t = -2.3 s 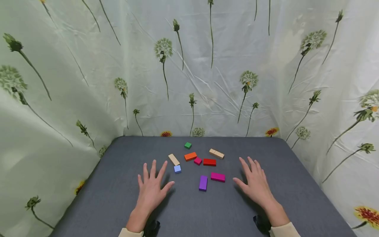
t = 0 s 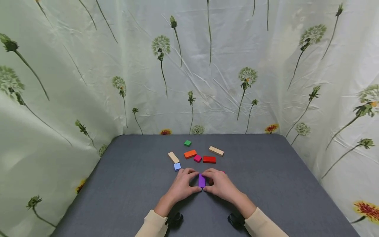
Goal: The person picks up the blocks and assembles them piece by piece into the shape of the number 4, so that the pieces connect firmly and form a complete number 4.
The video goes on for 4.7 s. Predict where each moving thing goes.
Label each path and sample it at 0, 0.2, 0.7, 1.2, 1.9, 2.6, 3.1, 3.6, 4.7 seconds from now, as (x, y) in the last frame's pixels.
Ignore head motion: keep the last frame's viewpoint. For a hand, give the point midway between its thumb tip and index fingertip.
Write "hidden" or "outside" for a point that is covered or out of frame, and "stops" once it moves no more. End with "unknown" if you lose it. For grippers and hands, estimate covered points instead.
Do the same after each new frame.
right hand: (200, 183) (200, 184) (200, 184) (199, 184) (204, 176) (214, 172) (217, 175) stops

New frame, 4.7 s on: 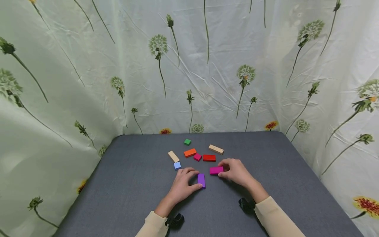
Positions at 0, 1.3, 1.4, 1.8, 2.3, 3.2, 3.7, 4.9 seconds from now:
long magenta block: (217, 170) (212, 170) (212, 169) (208, 166) (205, 165) (201, 166) stops
right hand: (217, 172) (211, 167) (210, 166) (207, 161) (204, 159) (199, 165) (198, 168) (197, 169)

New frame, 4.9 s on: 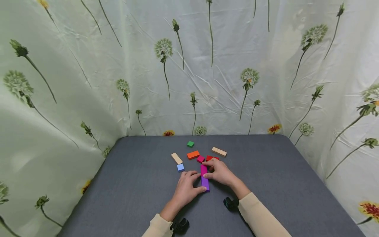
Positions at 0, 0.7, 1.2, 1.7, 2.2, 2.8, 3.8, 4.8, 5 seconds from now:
right hand: (201, 170) (203, 169) (202, 159) (198, 159) (199, 160) (199, 159) (201, 159) (202, 163) (201, 163)

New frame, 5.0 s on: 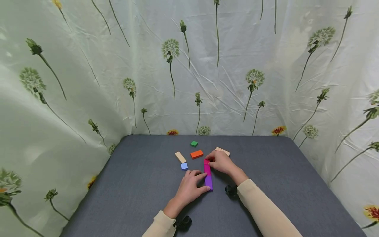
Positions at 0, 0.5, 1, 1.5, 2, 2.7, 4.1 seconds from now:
right hand: (205, 163) (205, 163) (205, 162) (205, 162) (206, 162) (211, 158) (215, 160)

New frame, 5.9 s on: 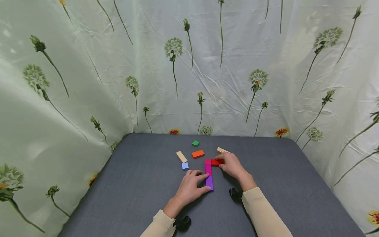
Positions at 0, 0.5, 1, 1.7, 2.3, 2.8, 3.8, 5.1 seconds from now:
right hand: (216, 163) (216, 163) (216, 163) (216, 159) (222, 151) (224, 152) (226, 154) (225, 156)

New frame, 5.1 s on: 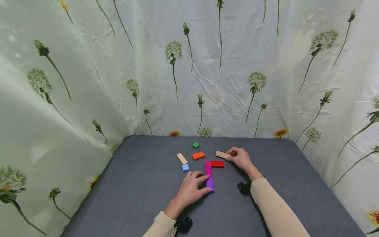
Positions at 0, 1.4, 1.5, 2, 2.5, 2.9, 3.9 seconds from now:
natural wood block: (223, 155) (224, 151) (223, 151) (219, 150) (215, 148) (211, 150) (208, 153)
right hand: (225, 157) (226, 146) (225, 146) (220, 144) (214, 142) (209, 143) (206, 146)

